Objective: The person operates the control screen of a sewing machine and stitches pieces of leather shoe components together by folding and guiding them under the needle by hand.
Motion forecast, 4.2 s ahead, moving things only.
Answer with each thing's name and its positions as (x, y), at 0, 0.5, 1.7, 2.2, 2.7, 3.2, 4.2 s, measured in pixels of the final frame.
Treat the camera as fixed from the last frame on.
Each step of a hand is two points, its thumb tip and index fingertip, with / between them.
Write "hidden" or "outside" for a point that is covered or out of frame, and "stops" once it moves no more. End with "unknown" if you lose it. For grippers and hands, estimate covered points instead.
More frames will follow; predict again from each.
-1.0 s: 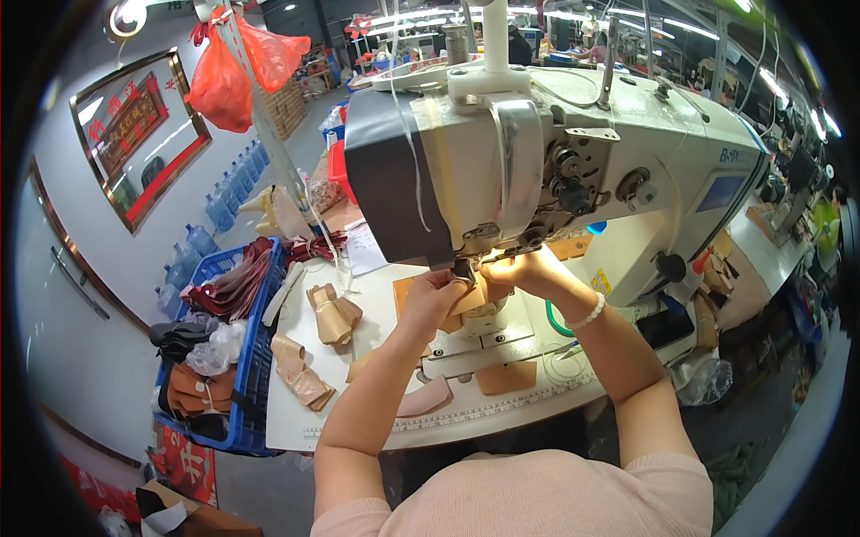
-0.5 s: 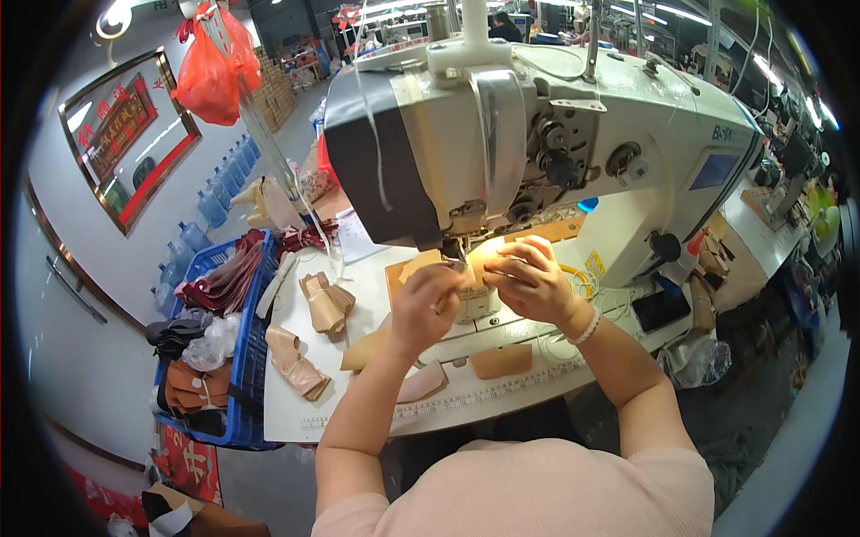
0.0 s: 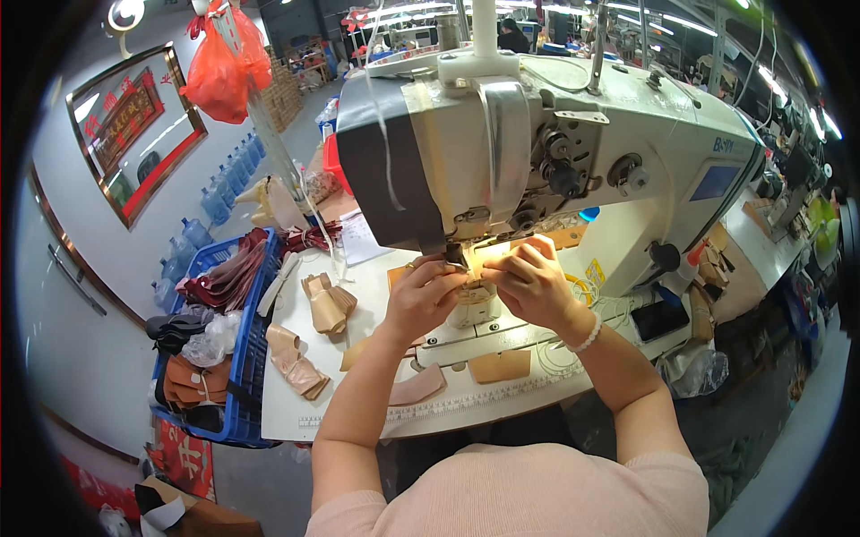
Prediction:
tan leather heel piece with rounded edge: (469, 273) (435, 271) (426, 272) stops
small rectangular tan leather piece: (500, 365) (500, 365) (504, 359) (508, 309) (477, 351) (482, 360) (454, 277)
left hand: (453, 285)/(461, 279) (430, 285)/(411, 251) (491, 375)/(489, 366) (487, 365)/(481, 329) (463, 346)/(467, 344) (466, 361)/(461, 355) (450, 269)/(453, 268)
right hand: (498, 284)/(488, 275) (499, 270)/(487, 267) (515, 376)/(515, 363) (537, 314)/(536, 310) (499, 360)/(496, 351) (482, 363)/(480, 355) (520, 357)/(524, 352)

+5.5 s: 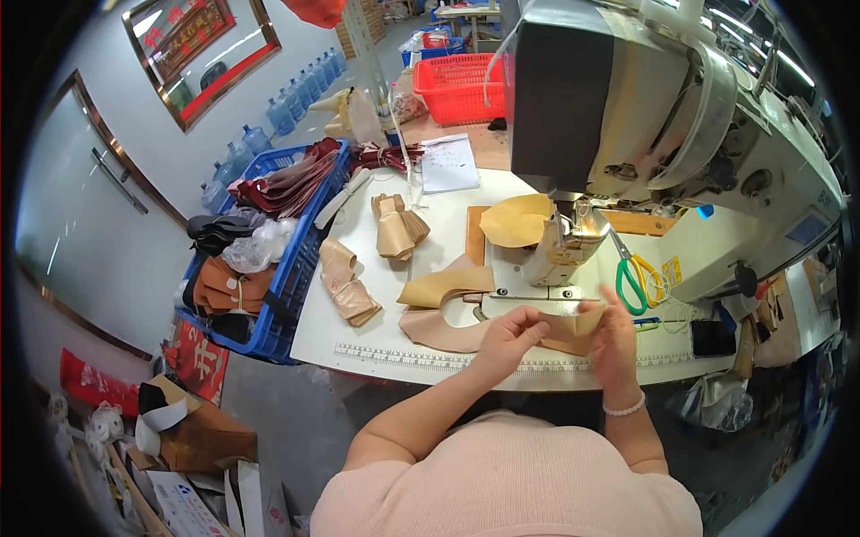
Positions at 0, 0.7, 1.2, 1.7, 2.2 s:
small rectangular tan leather piece: (570, 325) (570, 317) (607, 320) (592, 268) (557, 245)
long curved tan and pink leather upper: (442, 285) (444, 295) (451, 303) (513, 293) (549, 254)
left hand: (544, 330)/(549, 324) (436, 347)/(437, 332) (443, 299)/(437, 274) (515, 253)/(518, 249) (554, 235)/(553, 234)
right hand: (608, 309)/(601, 289) (579, 324)/(578, 319) (613, 329)/(613, 320) (594, 262)/(598, 257) (575, 228)/(574, 232)

